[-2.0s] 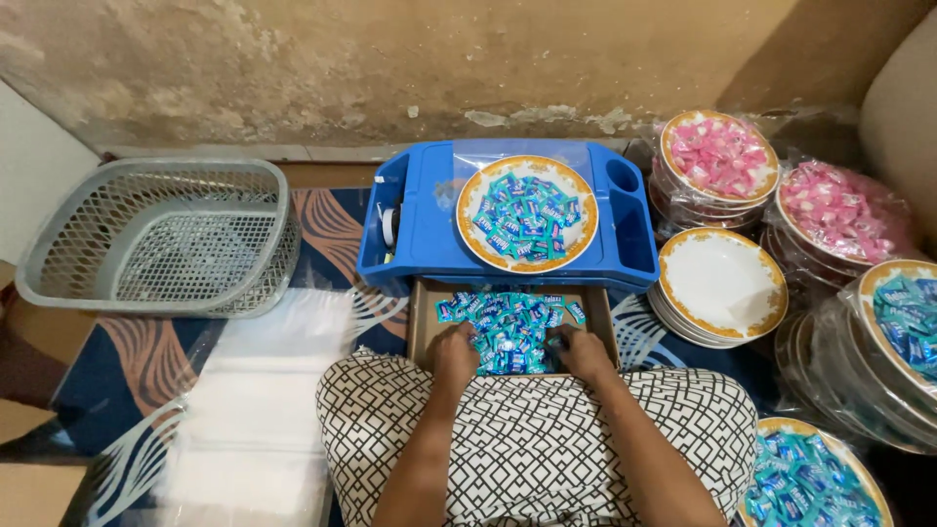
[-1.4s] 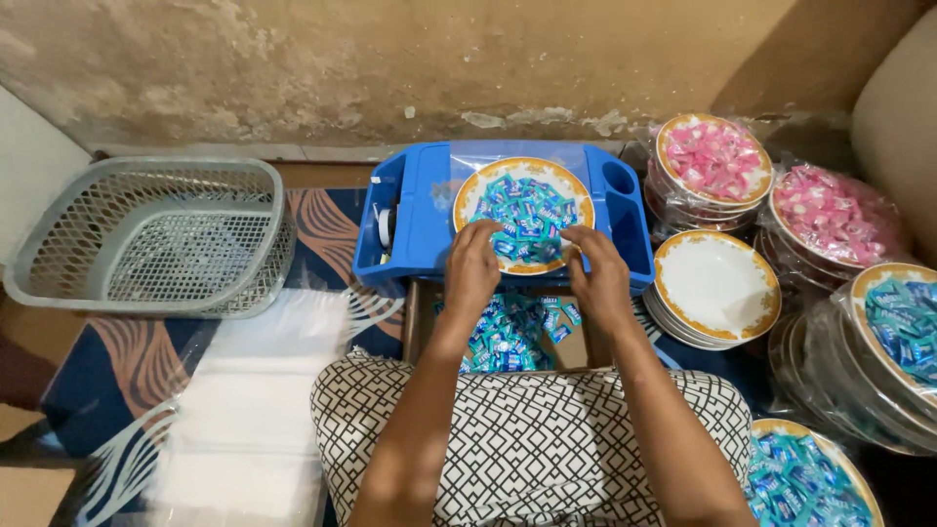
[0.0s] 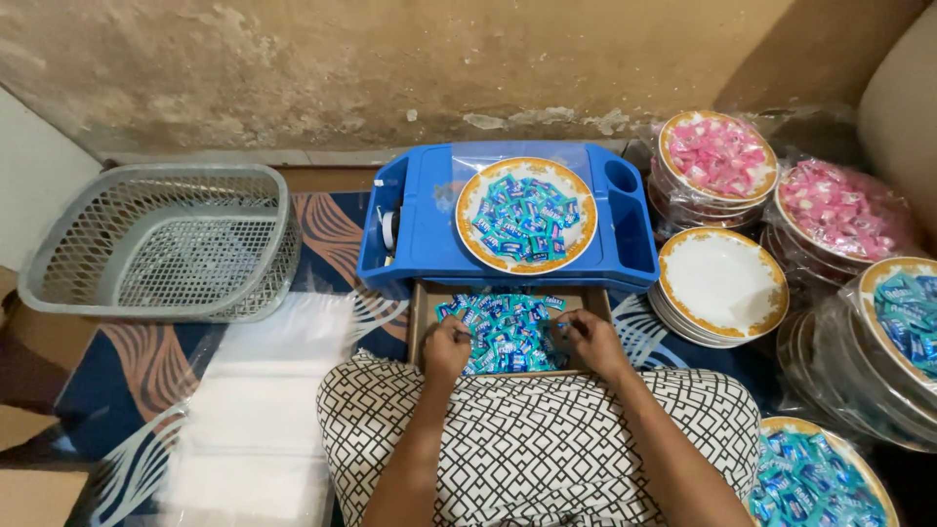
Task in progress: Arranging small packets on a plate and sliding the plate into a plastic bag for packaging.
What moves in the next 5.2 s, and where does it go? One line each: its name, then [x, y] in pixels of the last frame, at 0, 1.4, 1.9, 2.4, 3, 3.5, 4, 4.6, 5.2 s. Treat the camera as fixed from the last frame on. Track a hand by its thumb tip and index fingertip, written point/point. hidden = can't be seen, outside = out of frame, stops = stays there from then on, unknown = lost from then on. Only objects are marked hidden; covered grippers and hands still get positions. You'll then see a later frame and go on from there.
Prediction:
left hand: [462, 336]/[463, 333] [475, 358]/[479, 347] [460, 341]/[468, 332] [500, 229]/[510, 212] [466, 326]/[470, 314] [470, 333]/[475, 321] stops
right hand: [562, 330]/[555, 321] [557, 365]/[557, 362] [559, 347]/[559, 334] [552, 255]/[546, 240] [512, 251]/[509, 240] [504, 245]/[503, 231] [501, 237]/[501, 216] [495, 231]/[497, 205] [493, 231]/[489, 208]

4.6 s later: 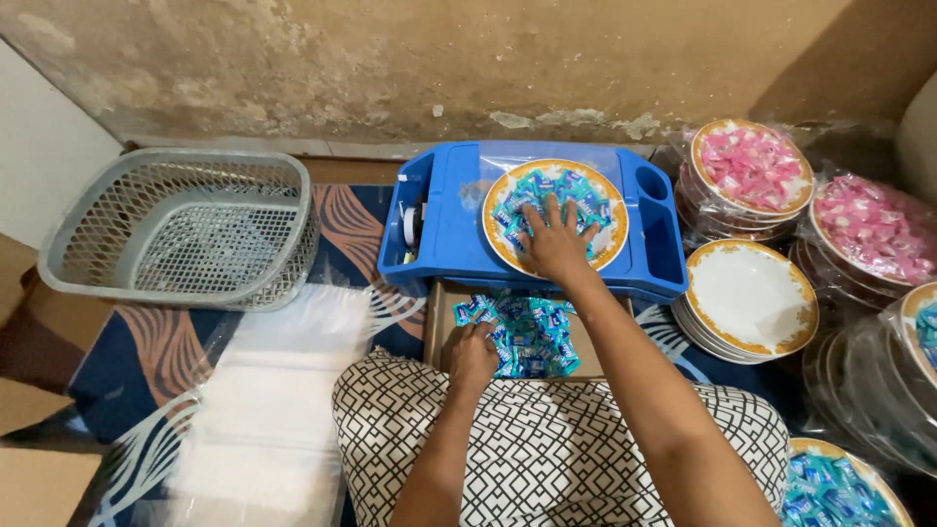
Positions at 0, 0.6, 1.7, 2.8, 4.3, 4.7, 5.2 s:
left hand: [490, 340]/[494, 331] [489, 342]/[493, 332] [496, 343]/[494, 332] [473, 294]/[479, 284] [526, 247]/[538, 219] [486, 339]/[474, 317] [497, 374]/[497, 360]
right hand: [524, 236]/[526, 208] [522, 236]/[518, 212] [559, 339]/[556, 331] [605, 301]/[592, 296] [605, 258]/[598, 233] [568, 351]/[570, 336] [566, 371]/[556, 361]

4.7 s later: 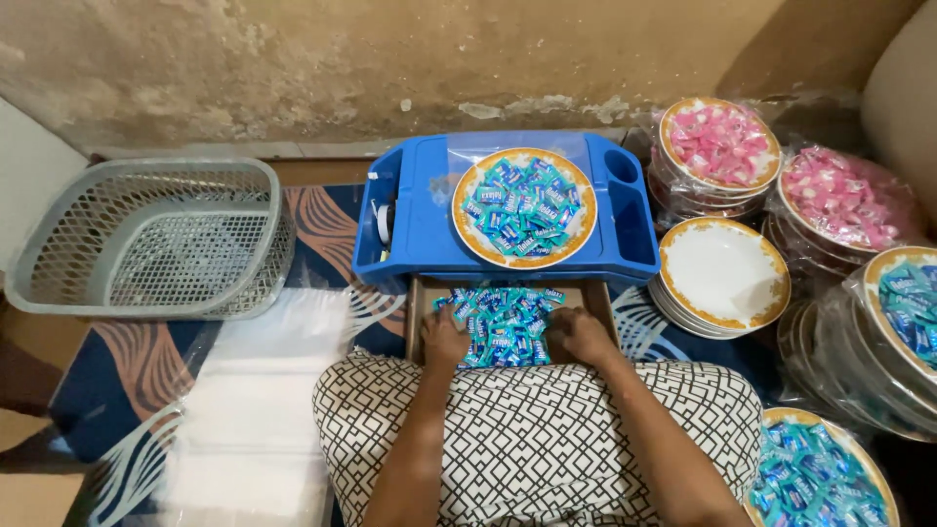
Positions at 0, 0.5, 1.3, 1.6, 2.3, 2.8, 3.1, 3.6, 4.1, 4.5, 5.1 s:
small teal candy packet: hidden hidden hidden hidden hidden hidden hidden [473, 345] [483, 251] hidden hidden
small teal candy packet: hidden hidden hidden hidden hidden hidden hidden [547, 326] [559, 258] hidden hidden
left hand: [466, 329]/[454, 308] [479, 363]/[479, 349] [476, 250]/[485, 238] [455, 261]/[460, 243] [468, 332]/[472, 318] [471, 341]/[469, 316] [476, 351]/[481, 330] [473, 355]/[475, 345] [475, 256]/[478, 250] [456, 300]/[454, 286] [470, 359]/[466, 339]
right hand: [547, 336]/[549, 321] [547, 356]/[537, 346] [568, 258]/[571, 251] [546, 240]/[540, 221] [503, 231]/[499, 214] [545, 322]/[544, 306] [542, 344]/[543, 319] [553, 327]/[551, 319] [571, 247]/[573, 241] [573, 299]/[571, 297] [550, 349]/[548, 327]

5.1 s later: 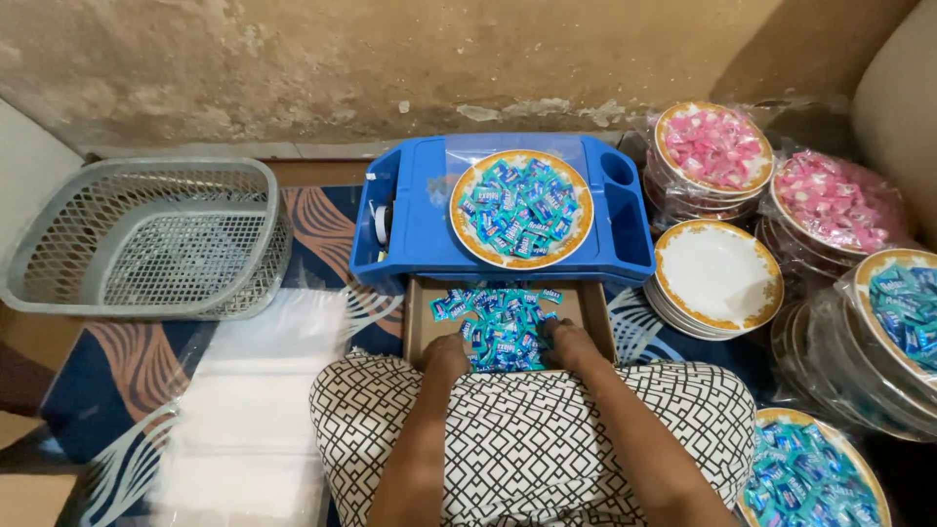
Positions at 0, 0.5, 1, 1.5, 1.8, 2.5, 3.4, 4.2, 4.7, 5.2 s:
small teal candy packet: hidden [556, 323] [582, 223] hidden hidden hidden hidden hidden hidden hidden
left hand: [467, 364]/[463, 345] [457, 332]/[460, 325] [486, 236]/[489, 216] [478, 345]/[481, 314] [472, 340]/[472, 327] [489, 246]/[502, 224] [469, 343]/[468, 332] [456, 309]/[472, 291] [450, 294]/[457, 279] [467, 348]/[468, 335]
right hand: [547, 354]/[544, 332] [562, 317]/[560, 309] [582, 232]/[586, 208] [548, 349]/[545, 313] [555, 340]/[552, 319] [562, 249]/[554, 237] [562, 339]/[552, 321] [586, 292]/[572, 282] [582, 293]/[568, 288] [552, 348]/[542, 325]

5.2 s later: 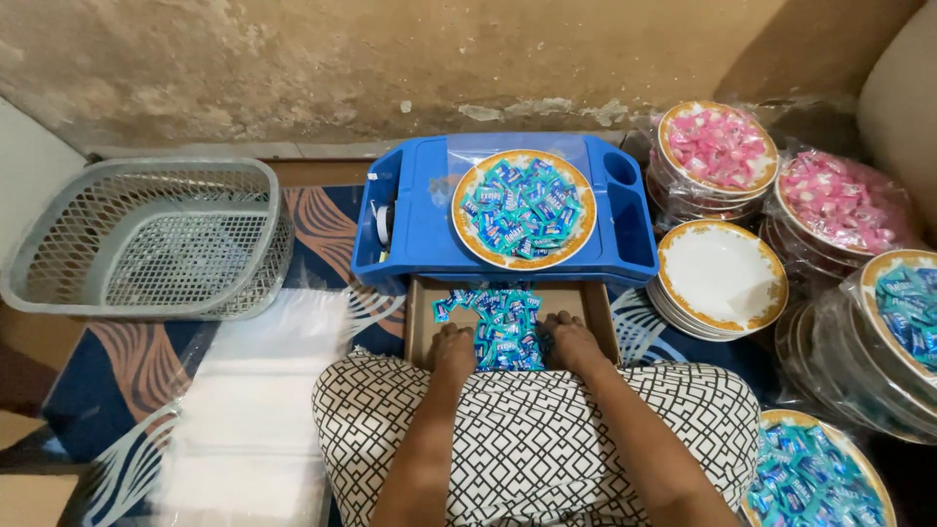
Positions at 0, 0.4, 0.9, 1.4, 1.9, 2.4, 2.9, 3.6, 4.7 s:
left hand: [467, 350]/[469, 336] [467, 341]/[472, 325] [490, 240]/[505, 211] [464, 329]/[469, 314] [468, 333]/[470, 319] [479, 351]/[482, 320] [472, 353]/[476, 341] [490, 235]/[495, 224] [475, 350]/[471, 341]
right hand: [553, 349]/[543, 326] [554, 334]/[554, 321] [543, 250]/[533, 234] [512, 242]/[510, 233] [510, 229]/[511, 208] [555, 345]/[546, 316] [542, 351]/[543, 332] [568, 243]/[571, 213] [553, 342]/[549, 328]

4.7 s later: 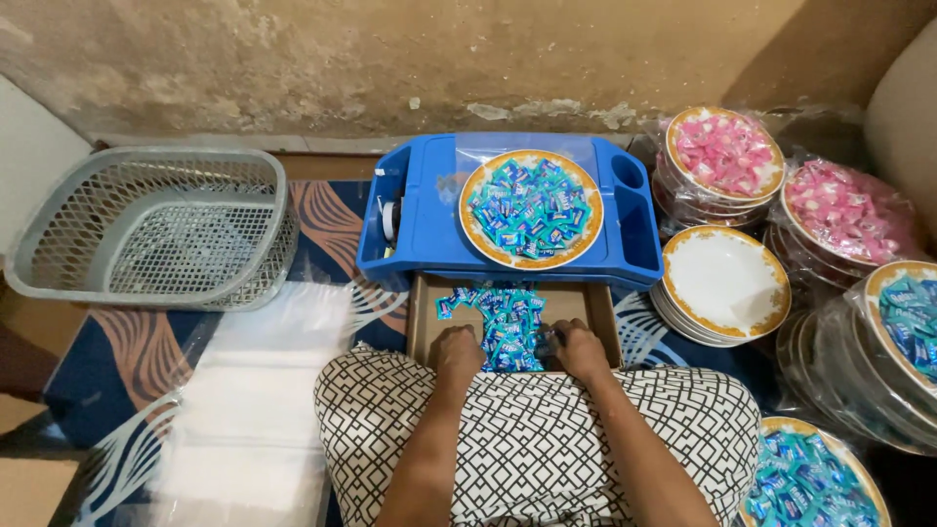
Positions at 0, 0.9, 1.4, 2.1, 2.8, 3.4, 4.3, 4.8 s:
left hand: [475, 350]/[471, 341] [466, 304]/[474, 295] [479, 340]/[481, 327] [486, 360]/[483, 360] [474, 255]/[479, 252] [472, 317]/[470, 302] [482, 271]/[501, 258] [476, 234]/[472, 196]
right hand: [553, 344]/[550, 330] [523, 249]/[520, 237] [554, 274]/[541, 276] [536, 356]/[536, 346] [563, 269]/[559, 254] [542, 351]/[539, 324] [572, 272]/[572, 268] [524, 252]/[516, 239]

